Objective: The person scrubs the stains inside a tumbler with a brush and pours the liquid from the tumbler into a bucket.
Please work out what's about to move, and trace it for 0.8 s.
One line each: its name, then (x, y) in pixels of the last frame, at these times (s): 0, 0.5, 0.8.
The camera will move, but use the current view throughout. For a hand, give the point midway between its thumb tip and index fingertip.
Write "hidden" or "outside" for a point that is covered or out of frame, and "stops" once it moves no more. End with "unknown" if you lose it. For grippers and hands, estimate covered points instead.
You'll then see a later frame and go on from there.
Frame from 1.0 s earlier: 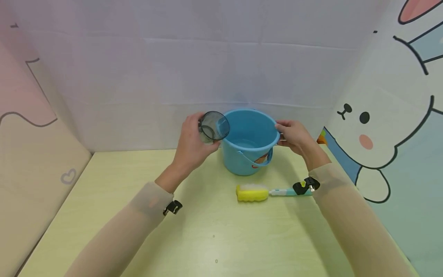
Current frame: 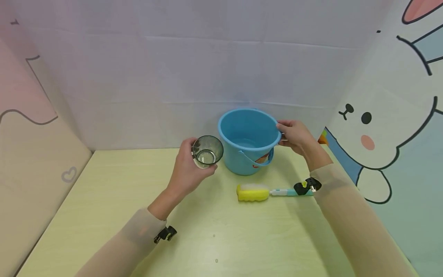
smoky gray glass tumbler: (207, 152) (204, 163) (203, 167)
left hand: (206, 153) (203, 164) (201, 169)

